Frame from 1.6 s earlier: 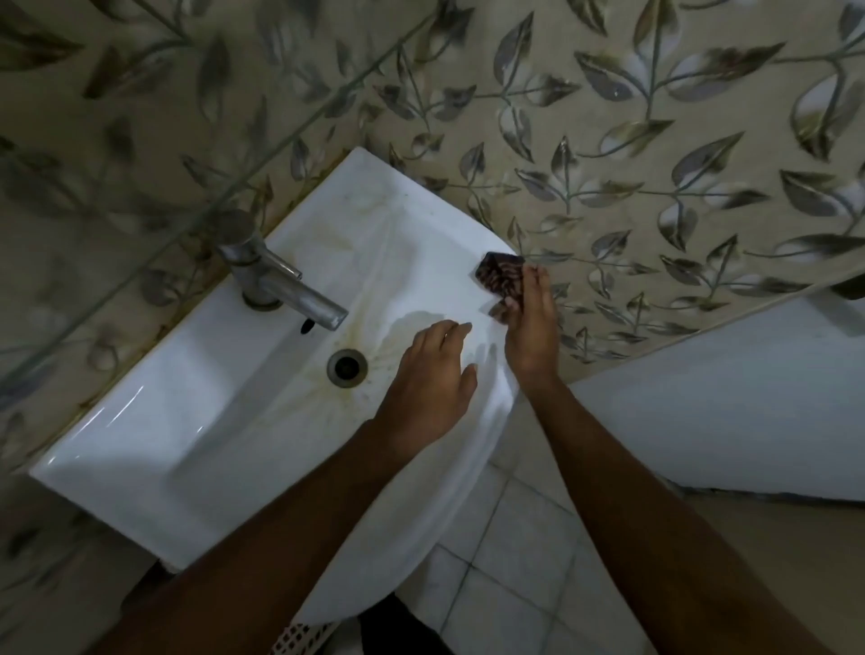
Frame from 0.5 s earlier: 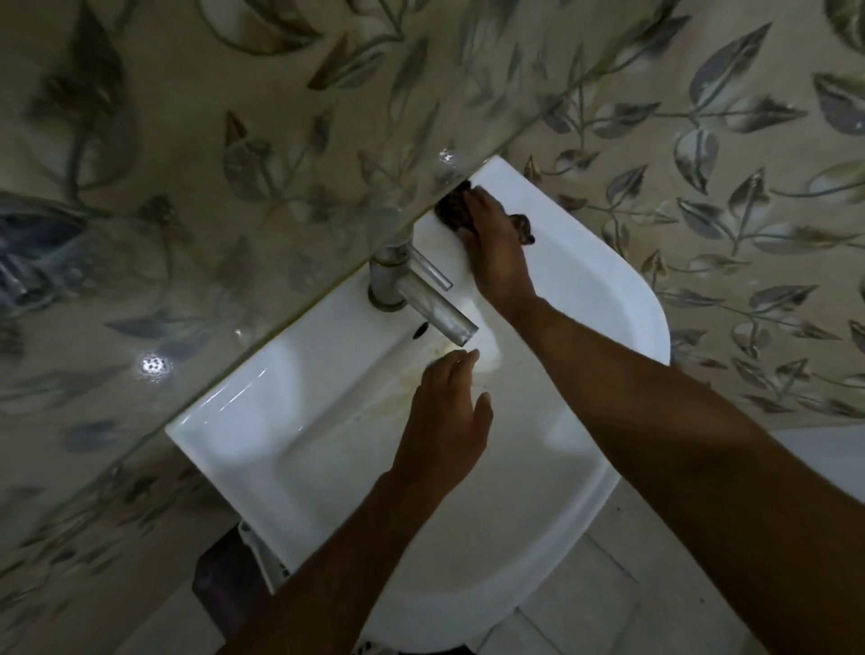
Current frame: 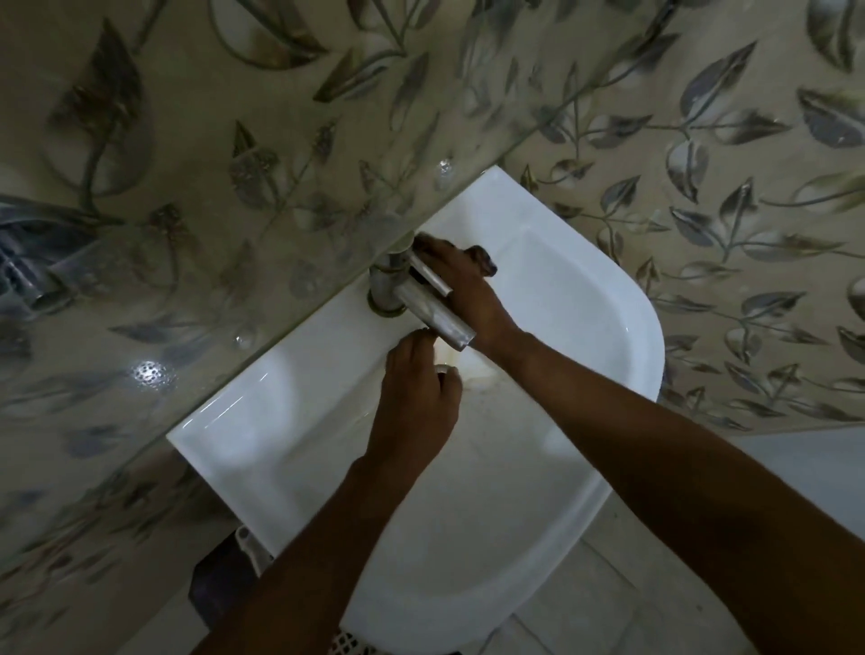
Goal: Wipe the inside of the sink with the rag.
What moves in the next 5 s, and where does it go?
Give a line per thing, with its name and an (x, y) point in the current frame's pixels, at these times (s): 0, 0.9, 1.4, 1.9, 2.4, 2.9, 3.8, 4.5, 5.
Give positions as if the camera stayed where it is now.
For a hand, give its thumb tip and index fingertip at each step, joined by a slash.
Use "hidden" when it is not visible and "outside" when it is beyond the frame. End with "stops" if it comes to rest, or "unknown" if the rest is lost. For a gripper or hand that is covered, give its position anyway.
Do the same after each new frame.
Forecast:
dark patterned rag: (473, 259) (480, 214) (441, 251) (347, 356) (296, 381) (235, 444) (310, 494) (395, 515) (507, 520)
left hand: (450, 368)/(436, 328) (417, 385)/(406, 340) (374, 411)/(369, 372) (329, 436)/(324, 398) (264, 487)/(256, 447) (197, 566)/(209, 529) (307, 589)/(320, 551) (362, 565)/(374, 549) (460, 531)/(474, 508)
right hand: (419, 279)/(412, 246) (495, 233)/(489, 203) (447, 298)/(461, 251) (361, 405)/(348, 355) (286, 403)/(267, 378) (229, 482)/(220, 435) (324, 540)/(319, 517) (401, 550)/(392, 519) (464, 561)/(461, 558)

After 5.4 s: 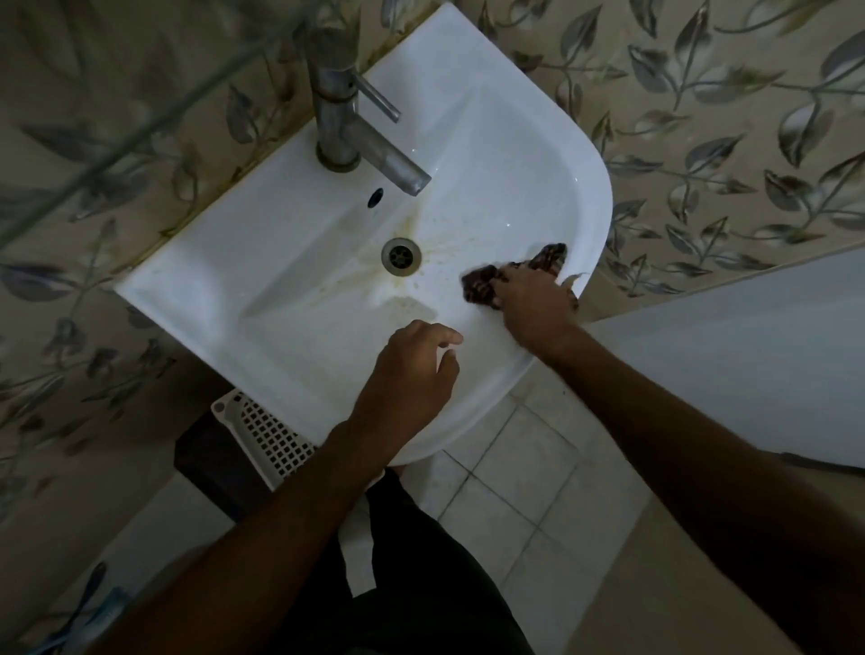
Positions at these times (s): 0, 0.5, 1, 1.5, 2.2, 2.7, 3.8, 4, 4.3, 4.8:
dark patterned rag: (511, 277) (522, 283) (515, 280) (527, 202) (500, 185) (429, 302) (265, 317) (299, 297) (338, 283) (345, 279)
left hand: (449, 354)/(459, 341) (485, 309)/(479, 311) (485, 288)/(474, 266) (487, 277)/(474, 256) (470, 315)/(461, 298) (419, 328)/(400, 318) (309, 335)/(317, 310) (306, 322)/(313, 299) (304, 334)/(313, 313) (310, 321)/(315, 308)
right hand: (504, 298)/(499, 290) (488, 318)/(487, 319) (514, 310)/(497, 305) (538, 246)/(520, 230) (513, 222)/(495, 202) (431, 324)/(414, 295) (321, 365)/(321, 362) (328, 335)/(320, 334) (348, 312)/(346, 311) (340, 301)/(354, 290)

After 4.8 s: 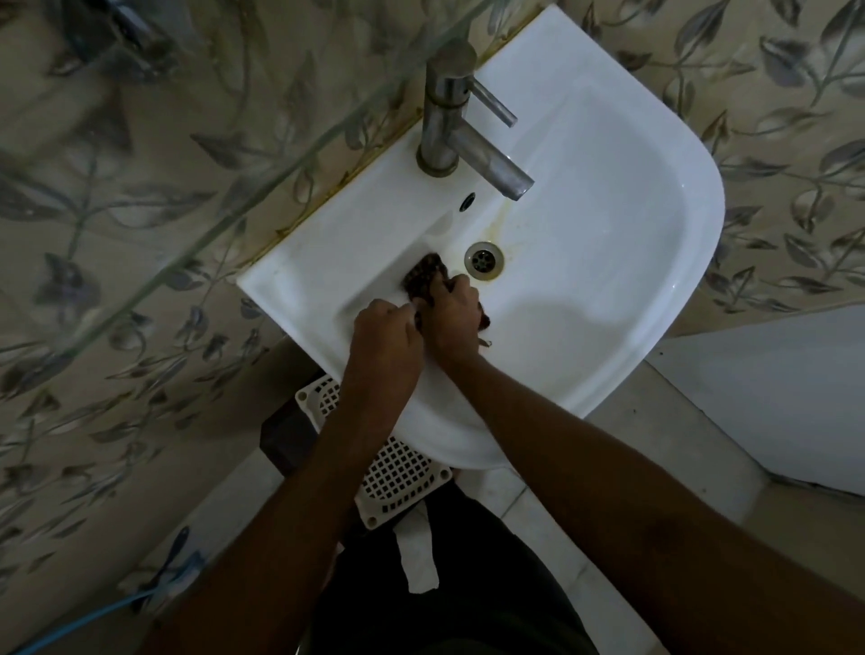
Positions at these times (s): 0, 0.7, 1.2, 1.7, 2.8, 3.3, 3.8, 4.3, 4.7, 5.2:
dark patterned rag: (430, 281) (479, 242) (492, 231) (577, 141) (449, 344) (466, 210) (462, 208) (506, 180) (533, 157) (426, 279)
left hand: (402, 320)/(406, 308) (434, 323)/(431, 304) (479, 300)/(475, 277) (490, 294)/(487, 277) (475, 286)/(477, 269) (421, 264)/(430, 250) (471, 242)/(472, 229) (472, 250)/(477, 224) (447, 252)/(454, 231) (416, 291)/(418, 275)
right hand: (424, 302)/(437, 292) (471, 259)/(487, 233) (495, 253)/(505, 222) (586, 148)/(586, 119) (440, 346)/(443, 335) (516, 177)/(488, 183) (496, 194)/(484, 200) (523, 148)/(501, 182) (547, 148)/(548, 137) (404, 305)/(418, 281)

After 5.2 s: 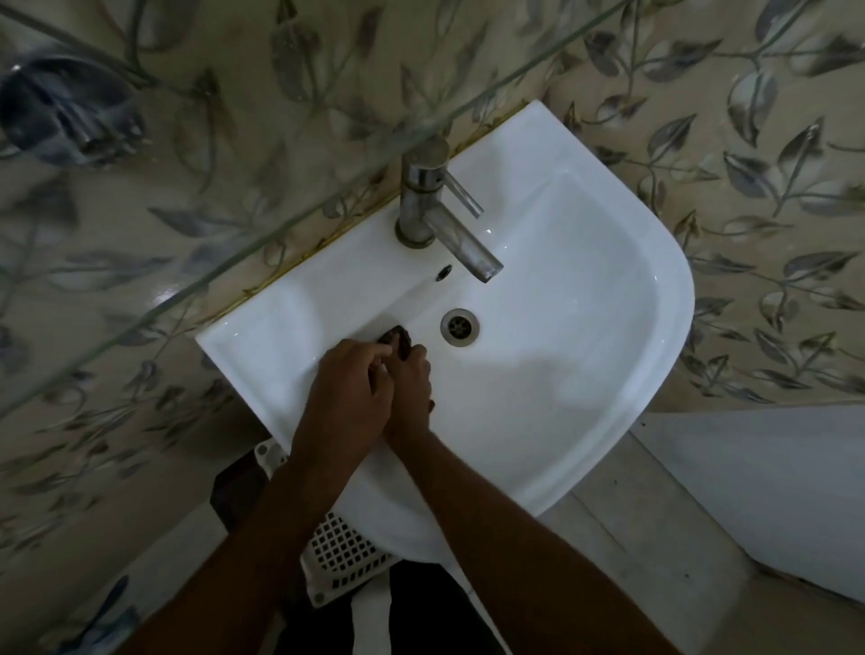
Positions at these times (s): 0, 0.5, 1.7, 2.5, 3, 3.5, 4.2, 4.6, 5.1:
dark patterned rag: (399, 343) (492, 321) (366, 427) (232, 352) (247, 372) (393, 541) (502, 484) (637, 363) (673, 274)
left hand: (381, 361)/(386, 344) (345, 405)/(353, 388) (278, 443)/(279, 417) (174, 438)/(170, 406) (209, 448)/(216, 418) (312, 464)/(328, 447) (381, 464)/(399, 454) (496, 464)/(515, 453) (510, 430)/(523, 409)
right hand: (373, 368)/(391, 343) (485, 350)/(488, 310) (376, 433)/(360, 445) (216, 376)/(231, 345) (247, 381)/(245, 357) (407, 560)/(393, 533) (518, 522)/(498, 485) (622, 371)/(625, 358) (674, 263)/(685, 279)

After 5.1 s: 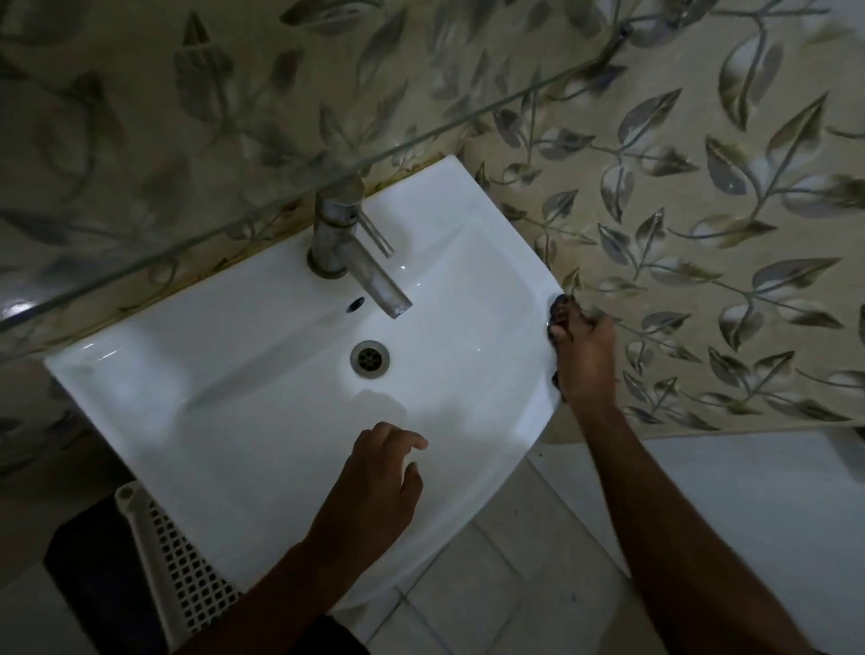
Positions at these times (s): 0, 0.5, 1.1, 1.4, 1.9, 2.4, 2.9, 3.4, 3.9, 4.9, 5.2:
dark patterned rag: (561, 321) (475, 203) (410, 221) (461, 262) (385, 377) (341, 354) (318, 445) (185, 455) (88, 431) (85, 377) (182, 466)
left hand: (412, 466)/(426, 444) (376, 442)/(389, 424) (357, 435)/(370, 415) (346, 431)/(359, 412) (348, 433)/(356, 411) (316, 436)/(329, 417) (220, 486)/(239, 468) (119, 489)/(136, 470) (5, 529)/(3, 508) (17, 496)/(26, 476) (1, 502)/(7, 492)
right hand: (561, 312)/(570, 326) (470, 208)/(471, 193) (410, 236)/(400, 226) (461, 299)/(451, 257) (387, 385)/(370, 365) (333, 382)/(333, 346) (318, 444)/(314, 421) (175, 471)/(182, 450) (19, 462)/(28, 418) (60, 398)/(68, 363) (97, 533)/(65, 524)

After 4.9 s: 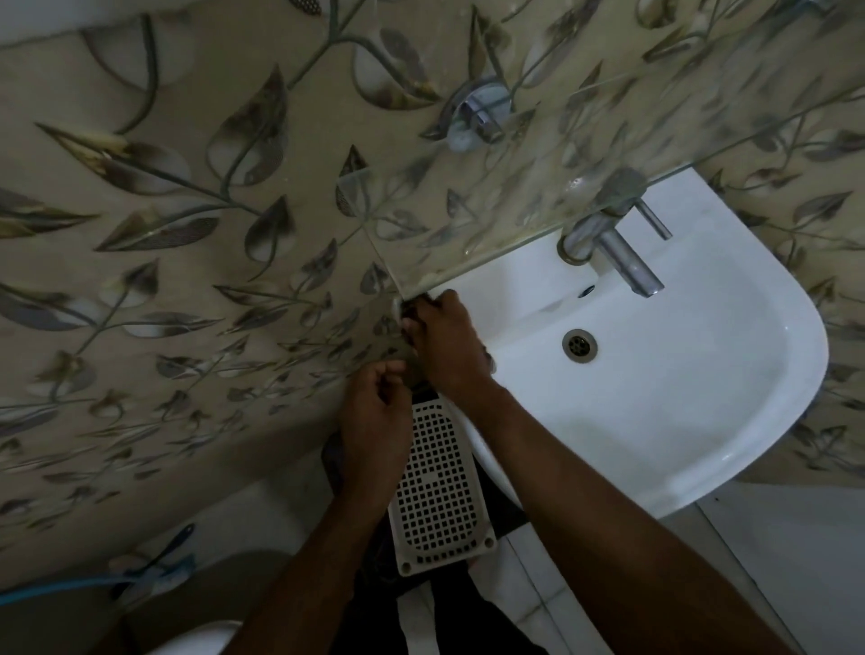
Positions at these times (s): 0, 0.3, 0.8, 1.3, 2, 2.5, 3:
dark patterned rag: (419, 313) (472, 387) (493, 417) (510, 409) (530, 454) (605, 476) (478, 516)
left hand: (396, 377)/(402, 365) (388, 378)/(396, 371) (417, 368)/(428, 357) (461, 361)/(475, 352) (506, 388)/(523, 378) (481, 410)/(497, 404) (397, 476)/(409, 474)
right hand: (408, 323)/(408, 303) (418, 419)/(402, 408) (434, 433)/(424, 408) (446, 412)/(437, 392) (512, 464)/(503, 447) (600, 496)/(595, 457) (470, 545)/(470, 504)

